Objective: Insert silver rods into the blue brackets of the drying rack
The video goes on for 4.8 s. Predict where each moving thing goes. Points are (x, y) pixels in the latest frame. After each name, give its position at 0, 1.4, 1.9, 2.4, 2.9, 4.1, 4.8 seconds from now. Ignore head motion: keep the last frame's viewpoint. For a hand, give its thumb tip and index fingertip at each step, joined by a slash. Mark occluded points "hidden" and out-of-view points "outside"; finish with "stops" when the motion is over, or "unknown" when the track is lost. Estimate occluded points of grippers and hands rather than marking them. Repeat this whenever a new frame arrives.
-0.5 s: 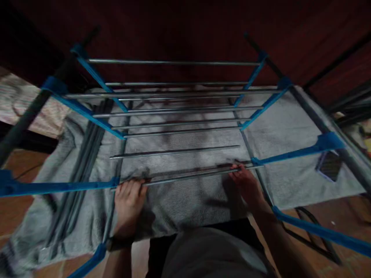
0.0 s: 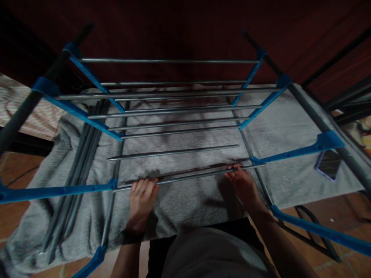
silver metal rod: (191, 176) (188, 173) (193, 170) (193, 171) (190, 169) (194, 171) (183, 178)
left hand: (157, 184)/(159, 181) (170, 185)/(170, 180) (170, 185)/(170, 179) (166, 183)/(167, 176) (138, 188)/(138, 181) unknown
right hand: (238, 168)/(236, 167) (216, 166)/(214, 162) (216, 165)/(215, 164) (219, 164)/(218, 162) (223, 160)/(221, 159) (248, 153)/(254, 150) (245, 156)/(249, 152)

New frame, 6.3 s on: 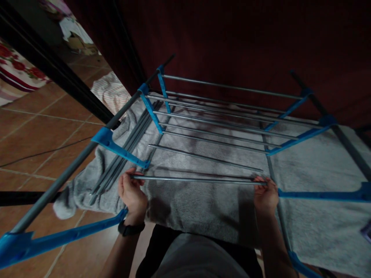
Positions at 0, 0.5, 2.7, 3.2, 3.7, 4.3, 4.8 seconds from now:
silver metal rod: (200, 180) (198, 178) (190, 170) (190, 170) (186, 165) (199, 165) (201, 165)
left hand: (126, 174)/(133, 171) (122, 171)/(126, 168) unknown

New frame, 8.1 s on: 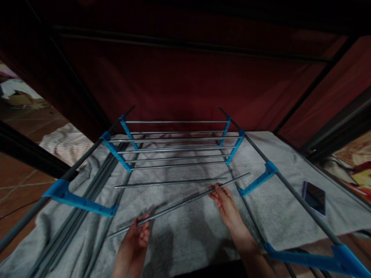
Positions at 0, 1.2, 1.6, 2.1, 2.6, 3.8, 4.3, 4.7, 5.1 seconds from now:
silver metal rod: (183, 204) (175, 192) (182, 186) (190, 186) (180, 194) (181, 196) (182, 192) (181, 192) (174, 196)
left hand: (141, 223)/(140, 220) (135, 201)/(131, 203) (138, 199)/(140, 202) (145, 204)/(145, 201) (129, 201)/(128, 200) (114, 236)/(112, 234) unknown
right hand: (217, 186)/(216, 188) (212, 180)/(213, 179) (219, 173)/(219, 173) (222, 171)/(223, 171) (222, 184)/(224, 183) (221, 169)/(222, 167) (217, 161)/(217, 161) (215, 165)/(216, 166) (217, 174)/(219, 176)

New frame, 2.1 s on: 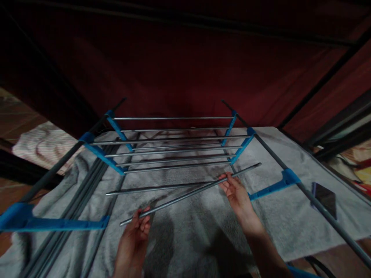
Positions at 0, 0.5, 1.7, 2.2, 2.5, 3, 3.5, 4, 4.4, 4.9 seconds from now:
silver metal rod: (191, 193) (180, 204) (181, 207) (183, 203) (182, 202) (174, 208) (168, 209) (168, 207) (175, 208) (174, 212)
left hand: (140, 215)/(140, 212) (117, 222)/(118, 217) (104, 256)/(101, 254) unknown
right hand: (228, 176)/(229, 176) (227, 188)/(228, 187) (227, 175)/(228, 172) (223, 166)/(223, 165) (221, 171)/(221, 171) (222, 180)/(224, 181) (221, 184)/(221, 183) (221, 185)/(220, 183) (223, 188)/(223, 187) (225, 187)/(226, 187)

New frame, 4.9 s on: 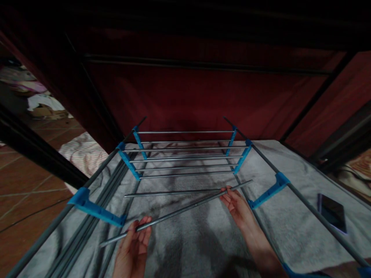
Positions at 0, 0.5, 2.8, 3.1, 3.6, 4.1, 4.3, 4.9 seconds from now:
silver metal rod: (184, 209) (185, 209) (197, 197) (193, 195) (196, 198) (187, 205) (185, 199) (180, 206)
left hand: (137, 225)/(139, 223) (137, 220)/(137, 221) (132, 232)/(132, 226) (132, 233)/(133, 229) (135, 235)/(136, 226) (151, 208)/(151, 209) (150, 200)/(150, 201) (139, 204)/(139, 206)
right hand: (228, 190)/(229, 190) (230, 191)/(231, 190) (233, 178)/(232, 174) (228, 171)/(229, 171) (232, 175)/(232, 175) (230, 195)/(231, 193) (233, 196)/(234, 193) (231, 204)/(232, 200)

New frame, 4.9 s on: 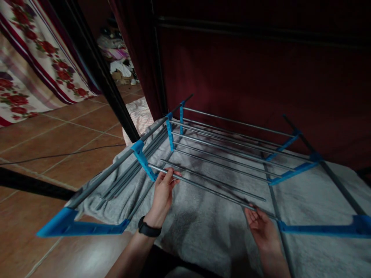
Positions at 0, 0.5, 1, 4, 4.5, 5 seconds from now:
silver metal rod: (204, 188) (206, 191) (205, 192) (198, 199) (205, 202) (205, 199)
left hand: (174, 169)/(172, 171) (164, 168)/(167, 168) (167, 168)/(166, 173) unknown
right hand: (255, 211)/(257, 207) (256, 216)/(258, 212) (253, 215)/(257, 215) (269, 219)/(267, 221) (270, 228)/(267, 226) (264, 237)/(261, 231)

